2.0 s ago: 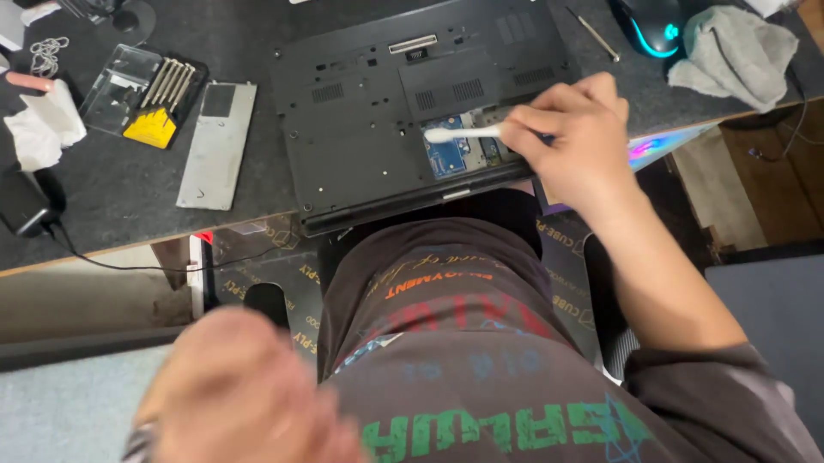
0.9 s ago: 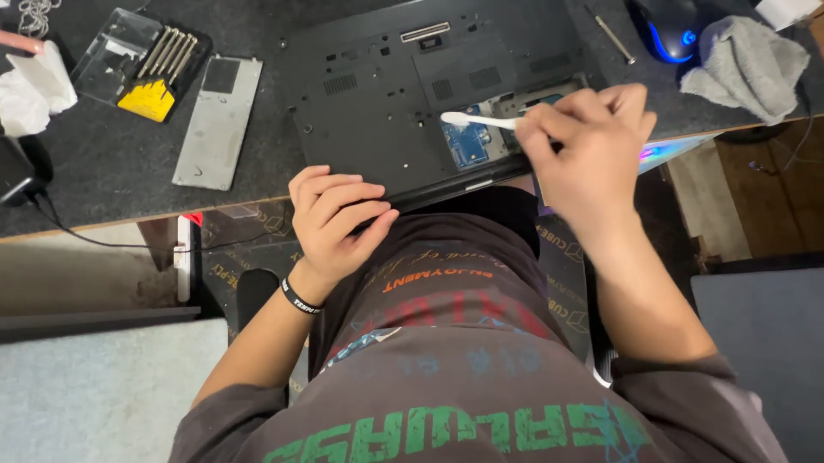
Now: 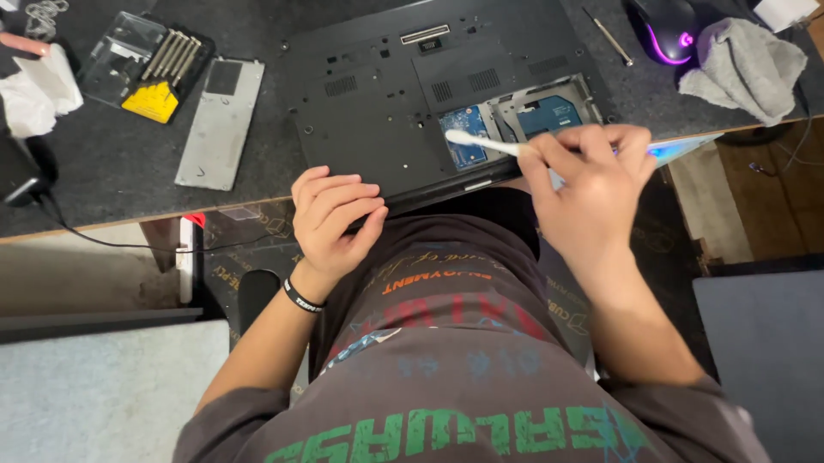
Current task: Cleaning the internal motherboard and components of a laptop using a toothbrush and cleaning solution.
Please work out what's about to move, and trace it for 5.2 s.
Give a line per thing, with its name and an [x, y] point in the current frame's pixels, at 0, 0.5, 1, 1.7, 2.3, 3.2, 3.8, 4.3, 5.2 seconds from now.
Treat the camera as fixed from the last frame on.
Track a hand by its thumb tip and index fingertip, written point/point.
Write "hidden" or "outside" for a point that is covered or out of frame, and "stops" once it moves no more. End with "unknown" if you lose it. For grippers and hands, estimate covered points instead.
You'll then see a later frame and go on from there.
white and pink toothbrush: [525, 152] [530, 136] [547, 135] [540, 113] [536, 105] [527, 108] [527, 148] [539, 131] [538, 188]
left hand: [383, 205]/[380, 203] [380, 203]/[378, 200] [380, 204]/[379, 201] [379, 203]/[379, 199] [379, 203]/[378, 199] [378, 204]/[379, 199] [453, 338]/[477, 323] [549, 384]/[565, 383] [376, 244]/[364, 244]
right hand: [536, 151]/[534, 145] [535, 136]/[539, 131] [548, 128]/[551, 125] [544, 116]/[545, 112] [541, 106]/[540, 100] [529, 111]/[531, 101] [541, 145]/[541, 141] [560, 185]/[548, 156] [547, 252]/[531, 212]

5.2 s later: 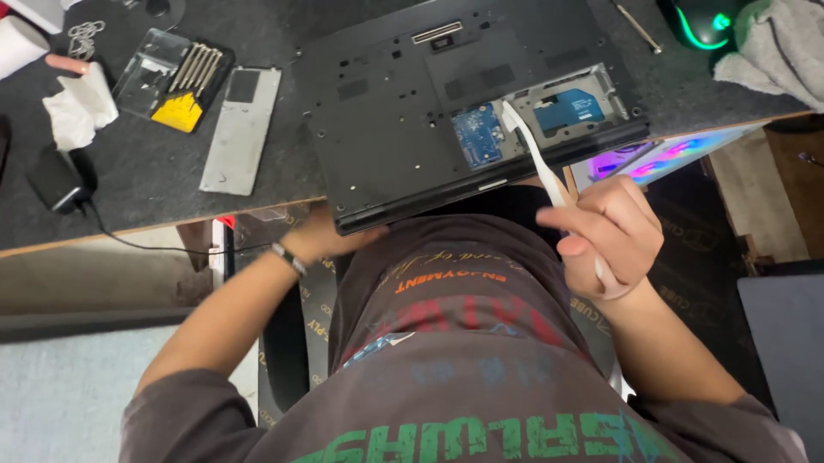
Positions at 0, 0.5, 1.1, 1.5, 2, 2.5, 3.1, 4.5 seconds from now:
white and pink toothbrush: [551, 186] [538, 191] [580, 174] [577, 150] [576, 111] [568, 133] [499, 193] [483, 203]
small pink tube: [67, 64] [67, 64] [67, 64] [67, 64] [83, 73] [79, 83] hidden [45, 128]
left hand: [392, 244]/[381, 244] [391, 243]/[381, 242] [204, 179]/[218, 179] [52, 71]/[70, 69] [80, 70]/[77, 73] [69, 85]/[76, 77] [66, 111]/[64, 89] [396, 217]/[376, 187]
right hand: [559, 254]/[544, 211] [532, 224]/[539, 183] [549, 202]/[581, 175] [542, 194]/[577, 159] [532, 164]/[565, 123] [534, 179]/[569, 133] [497, 212]/[499, 190] [483, 221]/[478, 206]

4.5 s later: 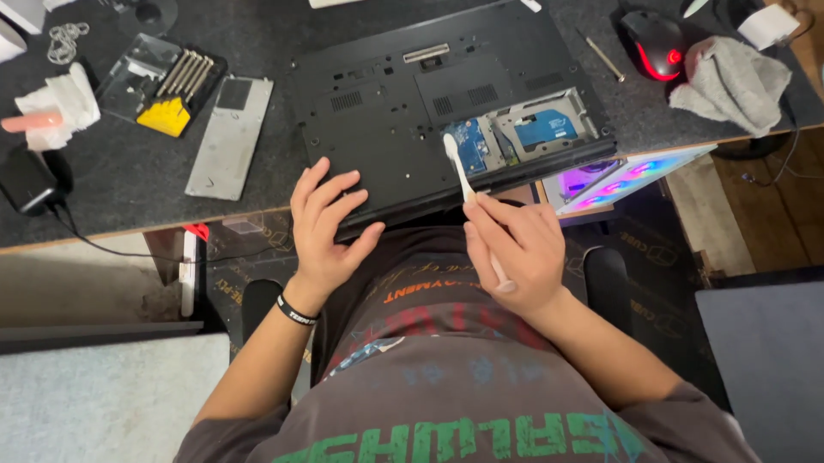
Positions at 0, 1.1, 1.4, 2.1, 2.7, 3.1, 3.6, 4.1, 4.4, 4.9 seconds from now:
white and pink toothbrush: [472, 206] [514, 214] [516, 213] [510, 183] [538, 187] [631, 114] [522, 122] [621, 67] [580, 68] [519, 128]
left hand: [386, 221]/[367, 192] [386, 221]/[368, 193] [386, 222]/[367, 193] [386, 223]/[367, 193] [381, 223]/[364, 198] [374, 227]/[354, 193] [367, 228]/[360, 210] outside/[615, 451] outside [559, 381]/[563, 368]
right hand: [472, 223]/[468, 209] [523, 228]/[515, 216] [513, 225]/[509, 212] [512, 199]/[508, 190] [540, 211]/[551, 192] [636, 194]/[653, 132] [557, 160]/[549, 101] [610, 99]/[624, 62] [602, 70]/[600, 62] [519, 124]/[529, 118]

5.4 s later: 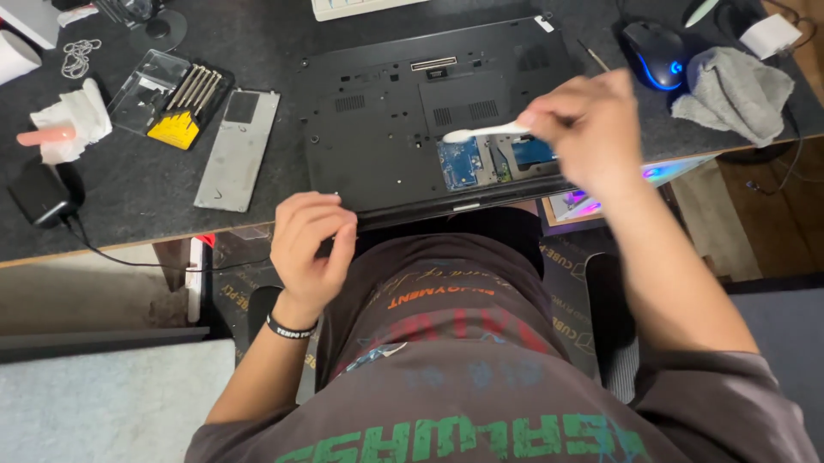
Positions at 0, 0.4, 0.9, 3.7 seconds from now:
white and pink toothbrush: [528, 126] [528, 131] [527, 144] [285, 141]
left hand: [354, 224]/[354, 224] [369, 217]/[364, 209] [368, 214]/[363, 208] [333, 194]/[331, 185]
right hand: [519, 124]/[522, 117] [527, 123]/[529, 115] [526, 136]/[532, 127] [704, 121]/[712, 49]

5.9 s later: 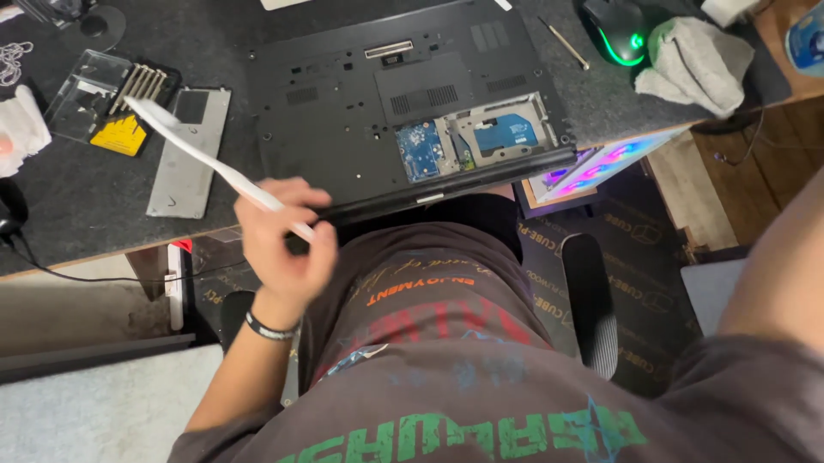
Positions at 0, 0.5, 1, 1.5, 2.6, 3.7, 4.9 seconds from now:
white and pink toothbrush: [234, 177] [545, 153] [489, 156] [476, 160] [481, 199] [473, 138] [511, 225]
black laptop: [406, 116] [406, 116] [403, 119] [397, 123] [402, 128] stops
left hand: [335, 222]/[316, 225] [480, 290]/[497, 256] [348, 222]/[349, 151] [331, 232]/[350, 161] [384, 245]/[367, 189] stops
right hand: [805, 47]/[785, 32] [513, 191]/[487, 166] [496, 155]/[476, 145] [483, 160]/[463, 152] [493, 200]/[478, 186] [486, 138]/[466, 128] [504, 355]/[493, 235]

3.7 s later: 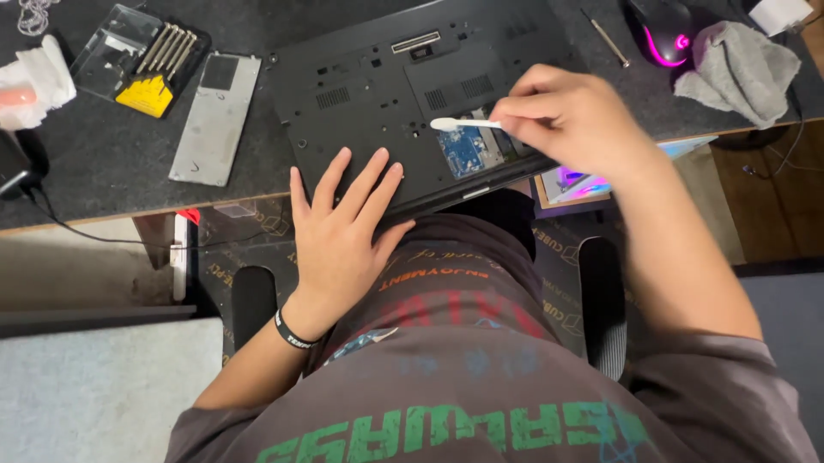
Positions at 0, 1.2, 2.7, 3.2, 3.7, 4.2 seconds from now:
white and pink toothbrush: [509, 125] [545, 214] [489, 193] [499, 196] [526, 201] [524, 184]
right hand: [522, 125]/[502, 113] [528, 345]/[525, 223] [492, 215]/[486, 189] [496, 216]/[490, 191] [531, 222]/[522, 194] [532, 207]/[521, 182]

